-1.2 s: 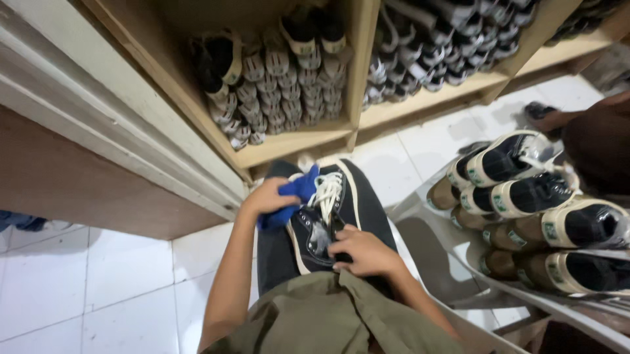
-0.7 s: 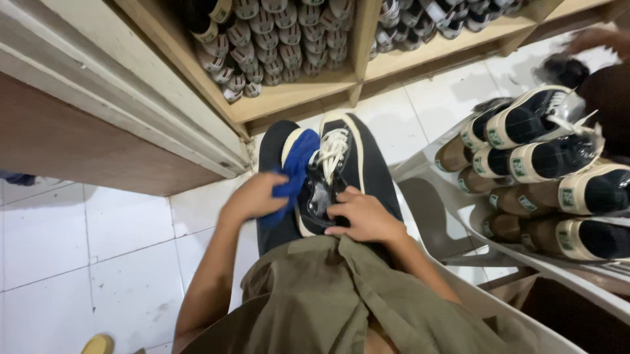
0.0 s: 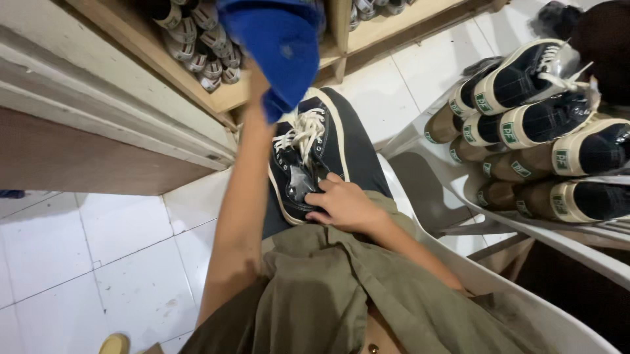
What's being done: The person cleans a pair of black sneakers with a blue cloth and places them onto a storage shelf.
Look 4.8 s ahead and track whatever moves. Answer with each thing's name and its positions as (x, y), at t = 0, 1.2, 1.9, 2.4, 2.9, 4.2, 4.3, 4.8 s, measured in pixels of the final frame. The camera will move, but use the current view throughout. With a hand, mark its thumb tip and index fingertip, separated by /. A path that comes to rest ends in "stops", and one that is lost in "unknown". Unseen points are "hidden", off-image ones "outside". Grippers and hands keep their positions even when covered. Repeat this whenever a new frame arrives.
blue cloth: (278, 49) (344, 115) (262, 76) (309, 97) (298, 109) (305, 138) (309, 136) (321, 173)
pair of black sneakers with cream laces: (307, 157) (313, 168) (307, 160) (310, 160) (311, 161) (316, 169) (314, 162) (304, 146)
left hand: (282, 64)/(290, 76) (322, 124)/(333, 107) (270, 85)/(265, 77) (304, 105)/(311, 93) (301, 101)/(306, 87) (300, 146)/(304, 126) (297, 166)/(305, 146) (315, 228)/(330, 215)
right hand: (310, 223)/(314, 210) (313, 224)/(315, 211) (315, 225)/(320, 211) (313, 224)/(319, 210) (312, 224)/(313, 210) (312, 225)/(316, 211) (314, 223)/(316, 209) (344, 208)/(336, 186)

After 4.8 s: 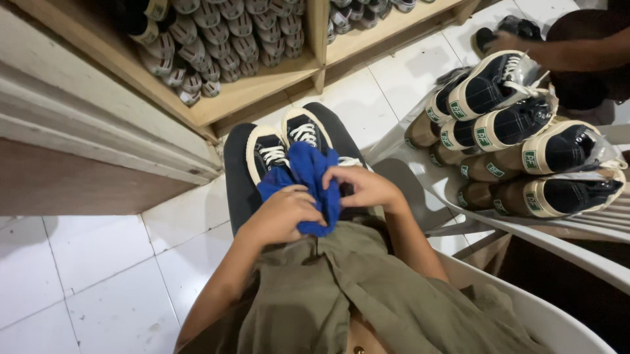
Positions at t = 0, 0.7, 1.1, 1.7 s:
blue cloth: (309, 183) (308, 154) (283, 119) (286, 121)
pair of black sneakers with cream laces: (290, 157) (301, 176) (303, 171) (305, 172)
left hand: (306, 238)/(320, 224) (305, 194)/(311, 179) (274, 145)/(285, 124) (266, 149)/(287, 129)
right hand: (334, 216)/(324, 195) (349, 216)/(343, 195) (355, 216)/(352, 198) (358, 215)/(351, 195)

